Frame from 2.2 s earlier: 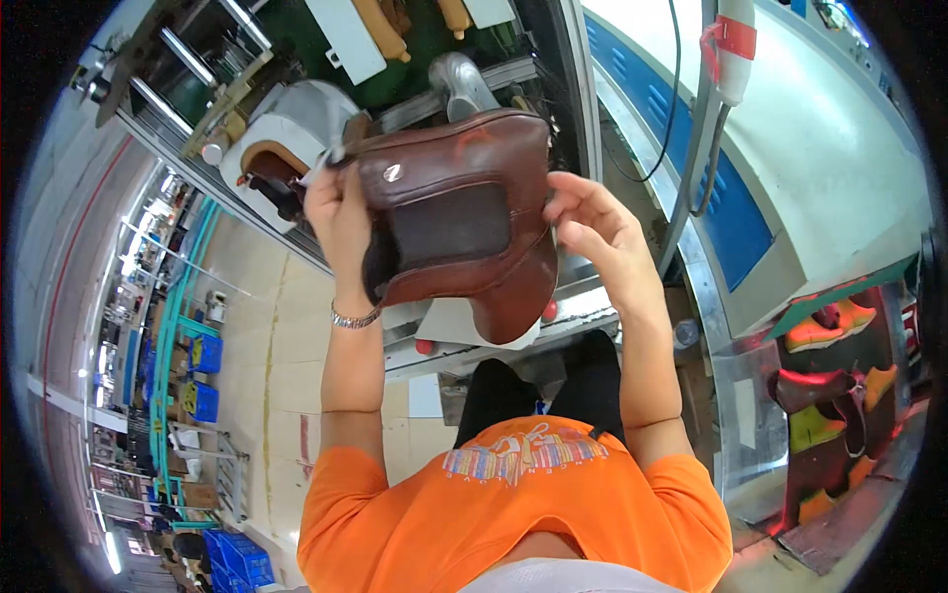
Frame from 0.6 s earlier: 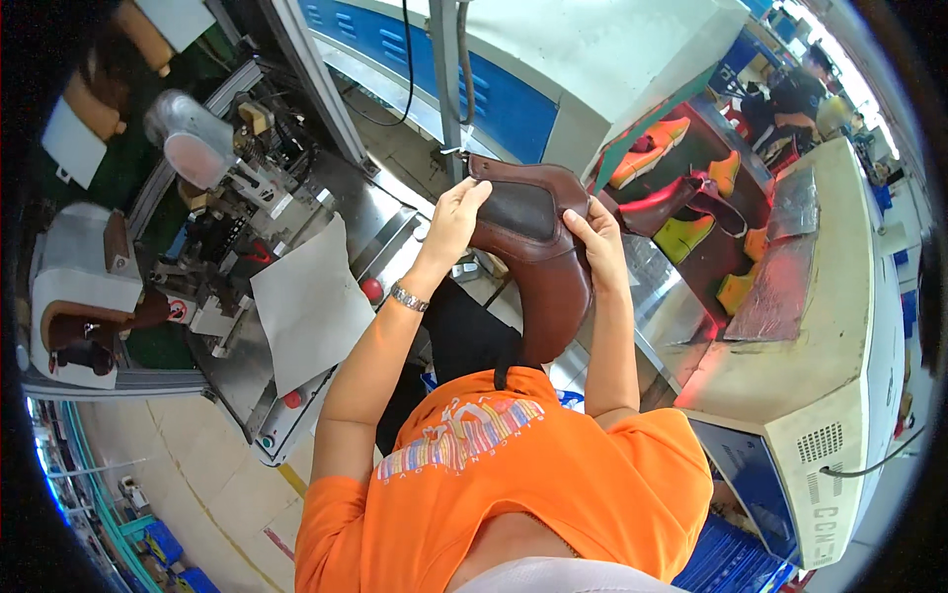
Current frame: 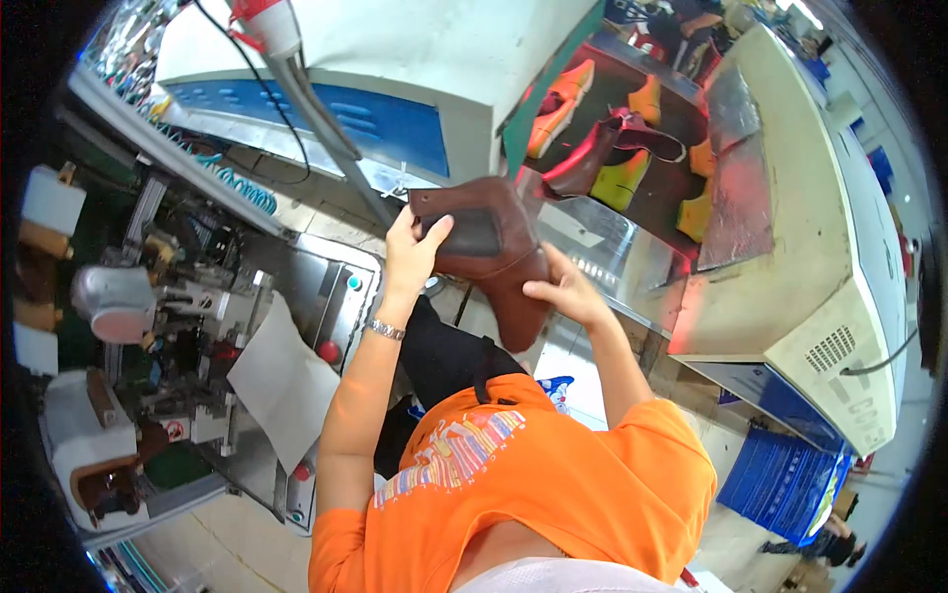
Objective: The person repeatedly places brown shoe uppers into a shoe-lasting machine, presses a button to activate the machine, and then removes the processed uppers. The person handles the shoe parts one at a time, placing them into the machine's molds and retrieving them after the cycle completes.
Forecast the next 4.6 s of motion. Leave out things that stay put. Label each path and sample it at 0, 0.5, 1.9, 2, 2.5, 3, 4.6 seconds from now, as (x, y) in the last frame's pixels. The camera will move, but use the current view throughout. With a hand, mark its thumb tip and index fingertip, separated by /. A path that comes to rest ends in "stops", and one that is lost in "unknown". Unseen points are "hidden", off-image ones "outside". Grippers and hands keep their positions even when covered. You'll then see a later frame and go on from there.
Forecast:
brown leather boot upper: (489, 245) (601, 173) (597, 76) stops
brown leather boot upper: (581, 163) (581, 163) (507, 227) (473, 235) (286, 375) (293, 411) (235, 396)
brown leather boot upper: (646, 141) (646, 141) (646, 141) (646, 141) (635, 133) (585, 162) (120, 312)
left hand: (449, 219)/(444, 202) (414, 255)/(419, 248) (467, 250)/(463, 241) (421, 273)/(412, 256) (263, 428)/(257, 414) (274, 437)/(259, 419) (74, 321)/(77, 309)
right hand: (529, 286)/(525, 243) (614, 156)/(615, 139) (581, 162)/(579, 158) (619, 144)/(623, 137) (660, 137)/(658, 126) (634, 133)/(614, 122) (104, 219)/(102, 223)

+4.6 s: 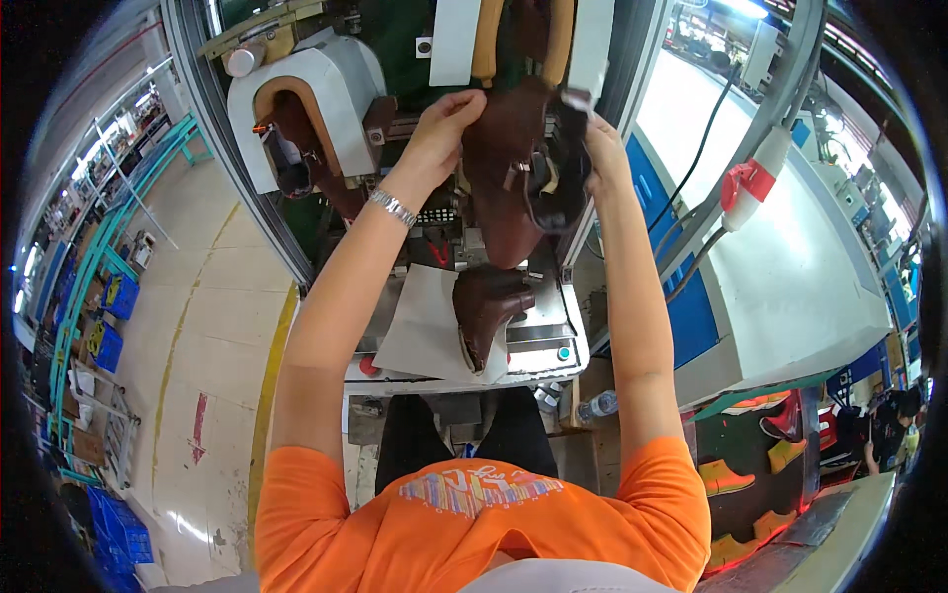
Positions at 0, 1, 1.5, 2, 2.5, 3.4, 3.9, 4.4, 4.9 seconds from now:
left hand: (480, 99)/(484, 99) (522, 259)/(534, 225) (528, 261)/(543, 219) (524, 265)/(540, 223) (520, 272)/(539, 229) (519, 267)/(534, 233) (522, 305)/(536, 256) (365, 309)/(360, 282) (315, 294)/(307, 278)
right hand: (570, 115)/(563, 111) (527, 240)/(509, 238) (502, 248)/(501, 232) (492, 247)/(488, 236) (505, 244)/(499, 237) (501, 236)/(500, 223) (539, 247)/(538, 241) (571, 349)/(587, 334) (560, 271)/(566, 257)

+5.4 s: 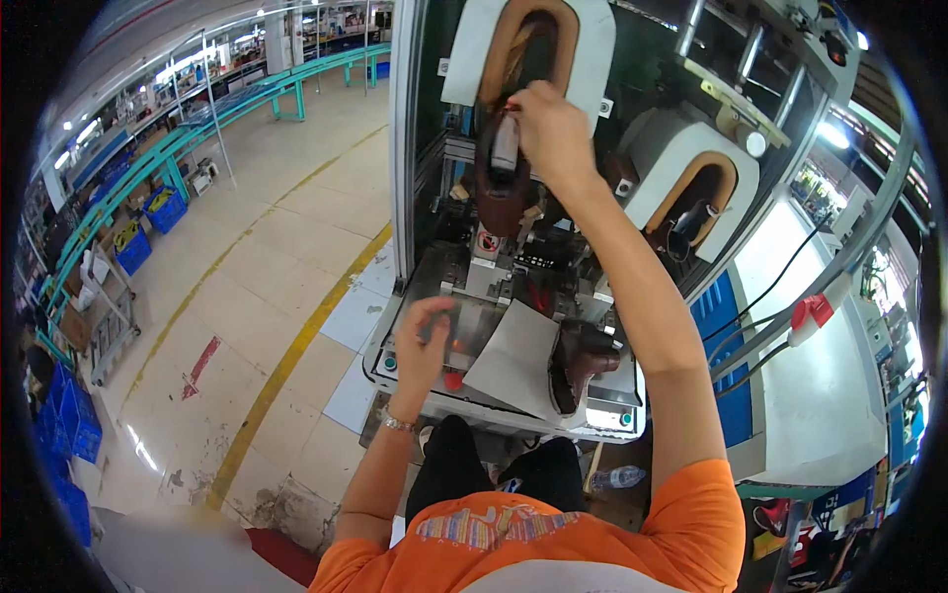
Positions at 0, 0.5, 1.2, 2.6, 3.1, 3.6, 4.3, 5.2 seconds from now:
brown leather boot upper: (579, 363) (579, 363) (579, 363) (579, 363) (569, 357) (550, 358) (511, 410) (467, 425)
brown leather boot upper: (502, 170) (600, 360) (677, 507) (738, 511) (738, 511) (738, 511) (738, 511) hidden
left hand: (440, 317)/(441, 302) (570, 355)/(575, 322) (695, 497)/(701, 490) (600, 514)/(612, 505) (529, 462)/(543, 449) (502, 328)/(520, 329) (507, 368)/(503, 368) (441, 390)/(440, 383)
right hand: (526, 112)/(523, 101) (685, 287)/(685, 274) (672, 535)/(677, 514) (625, 497)/(623, 495) (600, 336)/(607, 342) (593, 364)/(604, 361) (609, 373)/(606, 348) (525, 382)/(520, 377)

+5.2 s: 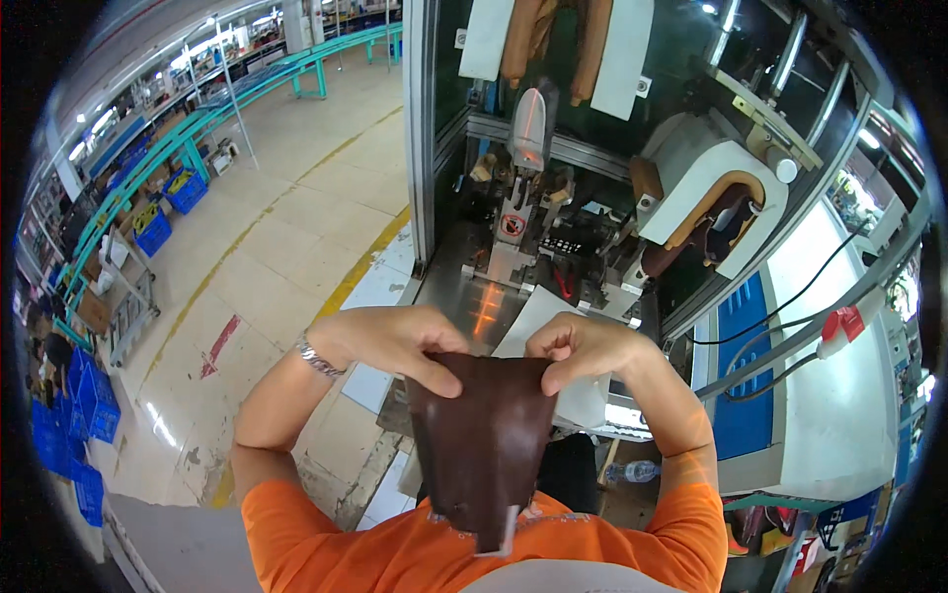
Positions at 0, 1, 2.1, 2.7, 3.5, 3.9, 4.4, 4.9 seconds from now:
brown leather boot upper: (481, 437) (530, 154) (526, 162) (531, 132) (533, 138) (537, 133) (530, 150) (530, 150)
left hand: (456, 397)/(456, 386) (499, 107)/(507, 104) (505, 173)/(517, 152) (517, 208)/(528, 181) (506, 201)/(523, 173) (507, 211)/(523, 180) (483, 237)/(493, 197) (396, 351)/(380, 323)
right hand: (548, 390)/(542, 381) (577, 120)/(573, 118) (532, 229)/(516, 225) (539, 214)/(526, 214) (535, 215)/(524, 214) (539, 216)/(528, 217) (540, 257)/(535, 254) (756, 315)/(772, 293)

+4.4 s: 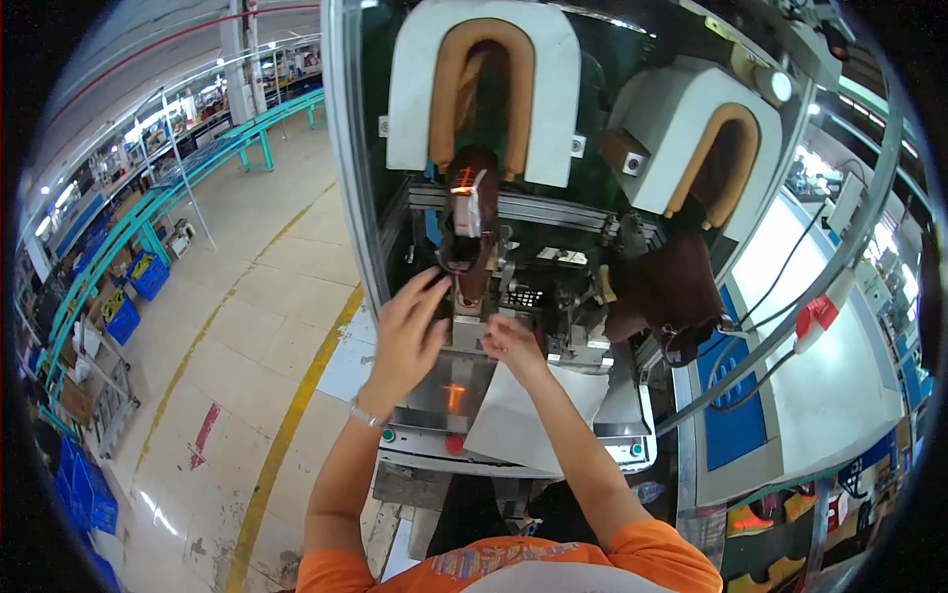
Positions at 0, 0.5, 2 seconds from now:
brown leather boot upper: (667, 294) (667, 294) (676, 542)
left hand: (436, 326)/(439, 286) (376, 433)/(355, 408) (628, 516)/(625, 524)
right hand: (498, 325)/(493, 322) (724, 346)/(738, 322) (687, 543)/(689, 534)

